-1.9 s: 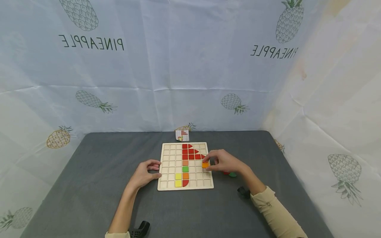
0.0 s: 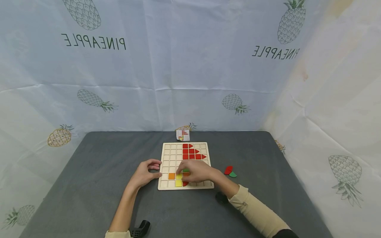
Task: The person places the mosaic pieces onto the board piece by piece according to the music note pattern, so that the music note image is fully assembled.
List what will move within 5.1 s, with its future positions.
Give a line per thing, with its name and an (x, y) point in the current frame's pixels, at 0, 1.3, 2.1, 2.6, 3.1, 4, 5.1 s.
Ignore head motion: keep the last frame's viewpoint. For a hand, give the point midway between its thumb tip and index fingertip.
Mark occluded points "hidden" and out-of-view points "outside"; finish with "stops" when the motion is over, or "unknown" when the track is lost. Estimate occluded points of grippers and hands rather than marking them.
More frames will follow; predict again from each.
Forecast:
green quarter-circle mosaic tile: (233, 175) (232, 174) (234, 177) (227, 173) (196, 174) (172, 183) (172, 183)
right hand: (179, 180) (233, 177) (235, 180) (226, 177) (194, 179) (171, 188) (172, 191)

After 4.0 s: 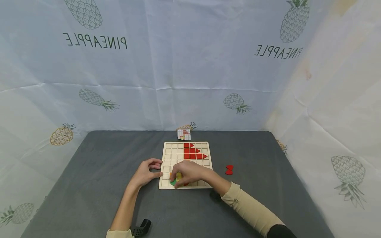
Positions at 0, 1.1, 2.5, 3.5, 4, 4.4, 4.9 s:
red quarter-circle mosaic tile: (230, 167) (230, 167) (229, 168) (213, 162) (184, 168) (180, 169) (180, 169)
right hand: (172, 187) (173, 190) (230, 170) (210, 165) (182, 172) (178, 172) (185, 169)

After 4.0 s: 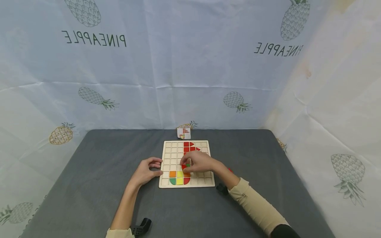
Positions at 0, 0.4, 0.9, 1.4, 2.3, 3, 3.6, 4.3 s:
red quarter-circle mosaic tile: (230, 170) (230, 170) (230, 170) (230, 170) (231, 172) (227, 172) (192, 167) (174, 168)
right hand: (182, 170) (177, 171) (185, 167) (213, 165) (231, 172) (229, 174) (193, 170) (173, 169)

